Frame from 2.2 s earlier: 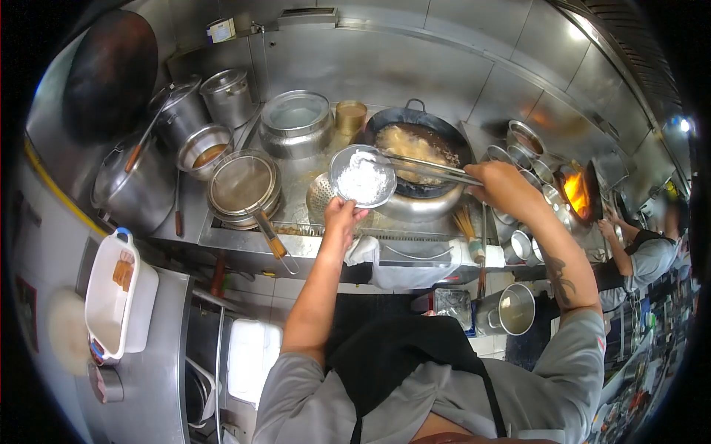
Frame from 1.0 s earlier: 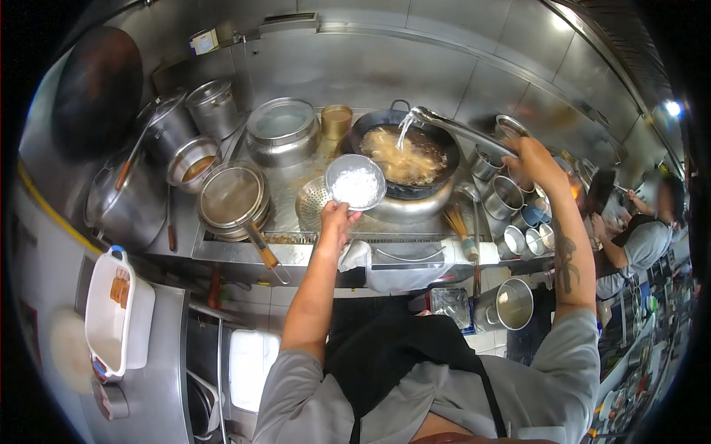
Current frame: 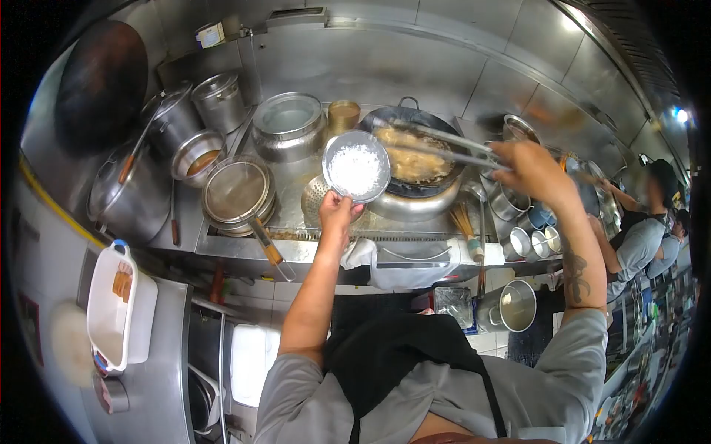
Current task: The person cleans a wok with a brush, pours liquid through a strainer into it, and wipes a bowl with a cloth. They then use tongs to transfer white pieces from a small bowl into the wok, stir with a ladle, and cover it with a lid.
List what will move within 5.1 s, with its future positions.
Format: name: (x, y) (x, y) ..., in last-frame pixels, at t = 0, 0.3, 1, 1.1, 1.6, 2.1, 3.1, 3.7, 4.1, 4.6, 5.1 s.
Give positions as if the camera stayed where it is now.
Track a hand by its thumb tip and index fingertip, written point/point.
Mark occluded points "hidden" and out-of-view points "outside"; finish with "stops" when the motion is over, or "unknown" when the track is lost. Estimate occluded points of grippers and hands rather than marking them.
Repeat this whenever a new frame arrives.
small steel bowl of starch: (355, 166) (359, 165) (355, 180) (355, 179) (354, 172) (356, 169) (387, 190) (360, 215) (341, 214) (341, 221) (367, 212)
long metal tongs: (447, 145) (434, 159) (467, 157) (465, 171) (465, 137) (422, 178) (492, 164) (487, 154) (424, 225) (408, 236) (446, 222)
left hand: (349, 195)/(347, 196) (351, 192)/(350, 195) (350, 202)/(348, 200) (350, 202)/(349, 200) (346, 198)/(344, 200) (349, 199)/(346, 202) (380, 215)/(379, 212) (355, 242)/(352, 243) (334, 245)/(330, 247) (333, 250)/(328, 253) (358, 239)/(354, 242)
right hand: (501, 176)/(498, 150) (487, 183)/(479, 163) (504, 183)/(502, 172) (500, 191)/(500, 182) (511, 173)/(511, 155) (479, 197)/(471, 178) (527, 192)/(524, 177) (512, 180)/(514, 170) (492, 242)/(483, 217) (474, 261)/(470, 241) (505, 245)/(499, 226)

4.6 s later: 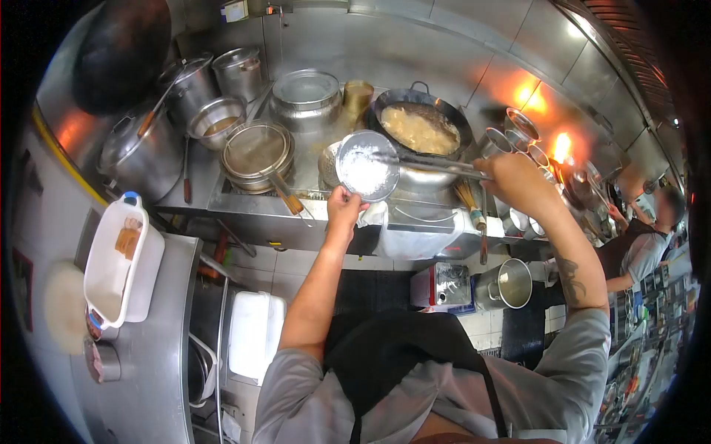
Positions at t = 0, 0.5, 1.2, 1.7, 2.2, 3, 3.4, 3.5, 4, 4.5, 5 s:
small steel bowl of starch: (368, 166) (402, 160) (413, 156) (405, 163) (382, 166) (364, 159) (347, 164) (344, 168) (361, 175) (419, 219) (449, 238)
long metal tongs: (435, 165) (466, 159) (478, 155) (498, 114) (481, 138) (441, 154) (414, 165) (418, 163) (428, 168) (517, 208) (509, 213)
white starch-coated strip: hidden hidden (418, 144) (433, 103) (455, 132) hidden hidden hidden hidden hidden hidden
left hand: (359, 193)/(354, 195) (381, 185)/(378, 186) (388, 181)/(388, 178) (384, 185)/(382, 181) (362, 196)/(360, 195) (352, 192)/(350, 190) (344, 196)/(343, 194) (342, 197)/(341, 195) (347, 202)/(346, 199) (367, 249)/(364, 241) (386, 268)/(384, 260)
right hand: (490, 186)/(485, 171) (513, 180)/(507, 165) (517, 176)/(512, 162) (533, 145)/(531, 130) (503, 149)/(504, 145) (494, 179)/(489, 158) (470, 192)/(465, 173) (473, 191)/(469, 171) (476, 205)/(474, 184) (518, 236)/(520, 237) (508, 233)/(506, 234)

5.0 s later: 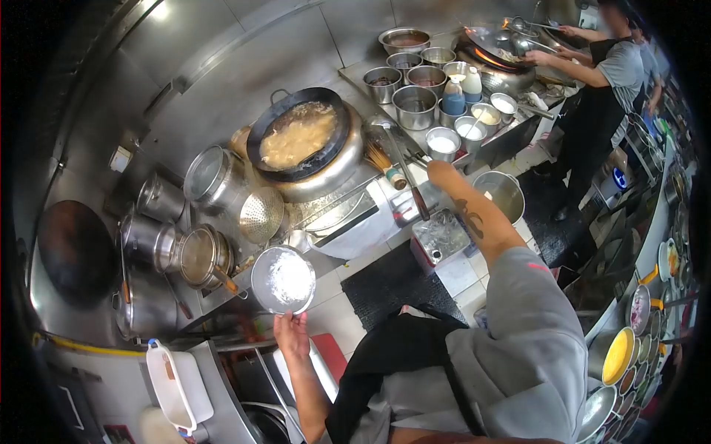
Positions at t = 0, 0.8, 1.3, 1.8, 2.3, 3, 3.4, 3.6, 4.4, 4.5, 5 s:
small steel bowl of starch: (283, 280) (479, 330) (521, 427) (545, 436) (545, 436) hidden hidden hidden hidden hidden hidden
long metal tongs: (413, 153) (505, 317) (529, 397) (474, 323) (428, 190) (403, 152) (391, 172) stops
fine mesh skimmer with wire handle: (198, 255) (198, 255) (198, 255) (198, 255) (198, 255) (198, 255) (198, 255) (198, 255) (191, 253) (176, 229) (271, 108)
left hand: (288, 311)/(285, 305) (443, 311)/(443, 309) (501, 403)/(503, 404) (409, 318)/(412, 310) (302, 347)/(302, 345) (333, 407)/(332, 405) (307, 382)/(301, 382) (296, 374)/(292, 373) (310, 400)/(308, 399) (308, 396)/(306, 395) (309, 378)/(305, 377)
right hand: (432, 172)/(432, 172) (479, 366)/(503, 354) (481, 428)/(505, 423) (464, 370)/(483, 354) (450, 221)/(452, 215) (421, 176)/(428, 169) (351, 233)/(346, 222) (282, 278)/(278, 266) (197, 283)/(196, 286) (195, 278)/(194, 279) (306, 166)/(305, 163)

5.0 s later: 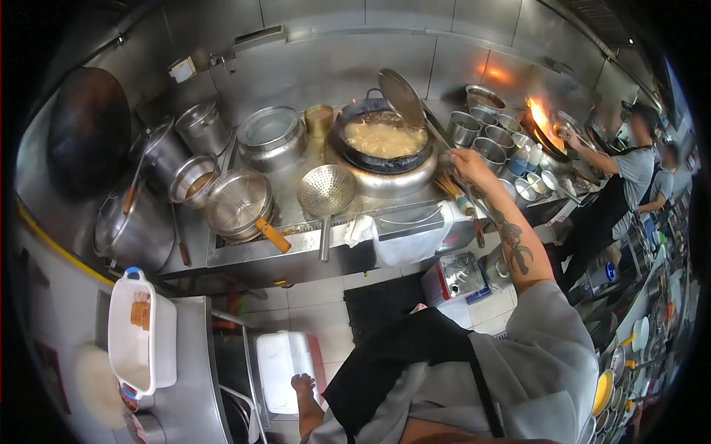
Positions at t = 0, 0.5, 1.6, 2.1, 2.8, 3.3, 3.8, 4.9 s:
fine mesh skimmer with wire handle: (401, 99) (416, 114) (418, 107) (425, 117) (441, 113) (435, 107) (433, 122) (435, 102)
left hand: (306, 374)/(299, 372) (324, 372)/(317, 371) (317, 376)/(317, 377) (321, 373)/(321, 375) (317, 373)/(316, 375) (320, 385)/(319, 387) (331, 396)/(330, 399) (325, 396)/(323, 398)
right hand: (451, 157)/(445, 155) (459, 156)/(456, 155) (449, 151)/(446, 158) (448, 156)/(447, 158) (462, 145)/(460, 146) (444, 142)/(444, 147) (462, 150)/(460, 150) (449, 141)/(448, 145)

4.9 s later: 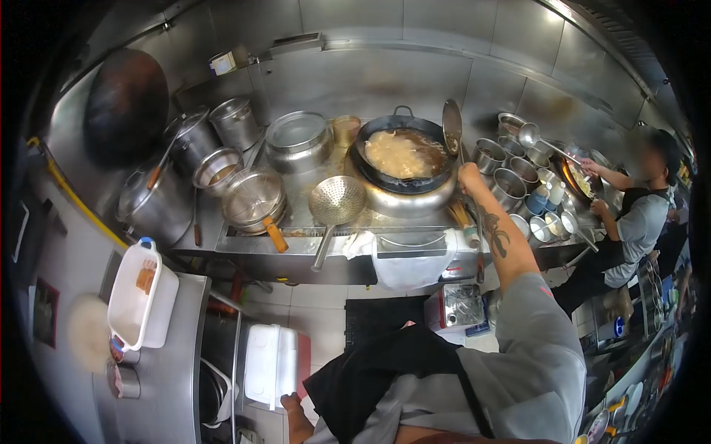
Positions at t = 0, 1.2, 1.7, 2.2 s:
fine mesh skimmer with wire handle: (452, 127) (454, 131) (450, 160) (450, 160)
left hand: (295, 393)/(293, 395) (290, 387)/(288, 384) (315, 403)/(310, 403) (407, 370)/(407, 352)
right hand: (460, 168)/(459, 173) (466, 175)/(464, 178) (452, 328)/(448, 325) (421, 249)/(418, 252)

